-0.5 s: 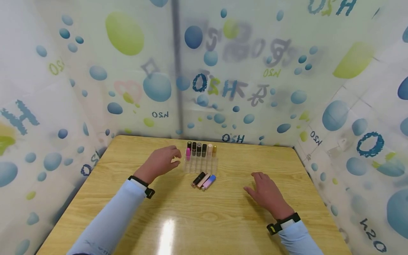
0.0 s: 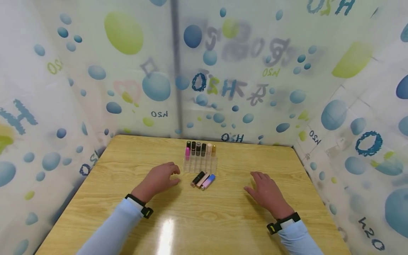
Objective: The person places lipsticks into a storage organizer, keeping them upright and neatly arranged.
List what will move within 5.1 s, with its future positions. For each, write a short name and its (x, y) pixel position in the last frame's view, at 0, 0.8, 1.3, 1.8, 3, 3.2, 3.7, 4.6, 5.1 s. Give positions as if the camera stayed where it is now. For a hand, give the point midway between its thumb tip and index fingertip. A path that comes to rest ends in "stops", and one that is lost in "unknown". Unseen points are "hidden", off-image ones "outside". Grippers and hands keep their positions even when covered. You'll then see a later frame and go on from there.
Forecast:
black lipstick: (198, 178) (198, 178) (198, 177) (191, 169) (193, 153) stops
left hand: (176, 179) (190, 184) (188, 180) (189, 165) (191, 147) (191, 148) (191, 149) (164, 166) (173, 177)

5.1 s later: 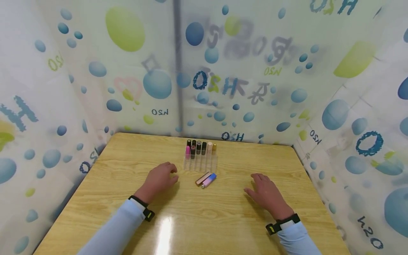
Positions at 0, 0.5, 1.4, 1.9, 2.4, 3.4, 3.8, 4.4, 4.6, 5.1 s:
rose gold lipstick: (203, 178) (203, 178) (200, 175) (197, 160) (199, 150) stops
left hand: (174, 175) (197, 179) (193, 177) (195, 157) (198, 147) (198, 151) (177, 154) (152, 170) stops
right hand: (246, 184) (246, 184) (246, 184) (245, 184) (246, 185) (245, 186) (246, 186) (244, 185) (233, 183) (200, 183)

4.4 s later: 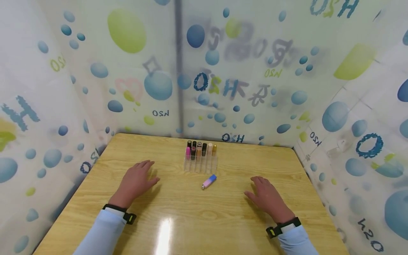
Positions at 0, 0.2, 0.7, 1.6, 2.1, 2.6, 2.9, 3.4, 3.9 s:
blue and pink gradient lipstick: (209, 182) (209, 182) (206, 183) (209, 172) (204, 151) (203, 152) (203, 154) stops
right hand: (244, 186) (233, 184) (200, 184) (201, 169) (200, 149) stops

